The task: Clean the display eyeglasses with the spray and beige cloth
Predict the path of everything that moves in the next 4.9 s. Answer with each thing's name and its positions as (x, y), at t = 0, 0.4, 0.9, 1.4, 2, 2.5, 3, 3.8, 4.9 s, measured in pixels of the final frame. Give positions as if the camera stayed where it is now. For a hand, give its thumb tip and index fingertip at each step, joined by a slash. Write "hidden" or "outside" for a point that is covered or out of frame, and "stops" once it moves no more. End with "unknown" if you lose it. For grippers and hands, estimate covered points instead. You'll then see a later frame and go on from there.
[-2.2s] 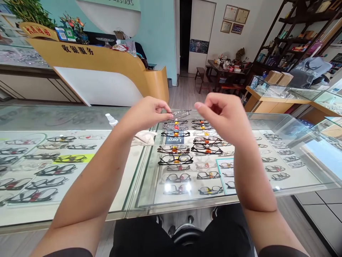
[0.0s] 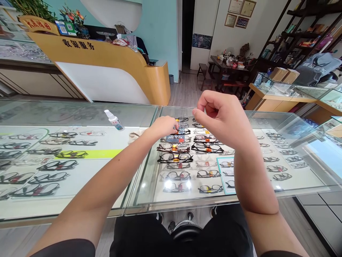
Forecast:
black-framed eyeglasses with orange tag: (179, 131) (179, 130) (182, 94) hidden (167, 87) hidden (156, 61) hidden (221, 105)
left hand: (176, 132)/(177, 130) (177, 130)/(177, 130) (183, 104)/(180, 105) (184, 99)/(181, 101) (174, 101)/(169, 105) (177, 102)/(171, 106) (169, 85)/(161, 91) (191, 100)/(182, 101) (113, 100)/(96, 86)
right hand: (199, 114)/(204, 119) (198, 113)/(204, 120) (192, 110)/(194, 117) (186, 105)/(192, 113) (213, 86)/(214, 93) (188, 95)/(192, 103) (203, 97)/(210, 79) (176, 112)/(175, 97) (209, 111)/(204, 106)

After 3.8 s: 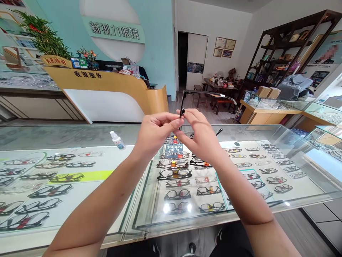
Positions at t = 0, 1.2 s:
black-framed eyeglasses with orange tag: (182, 113) (209, 120)
left hand: (188, 122)/(181, 122) (123, 123)/(110, 113)
right hand: (177, 131)/(175, 119) (204, 128)/(199, 124)

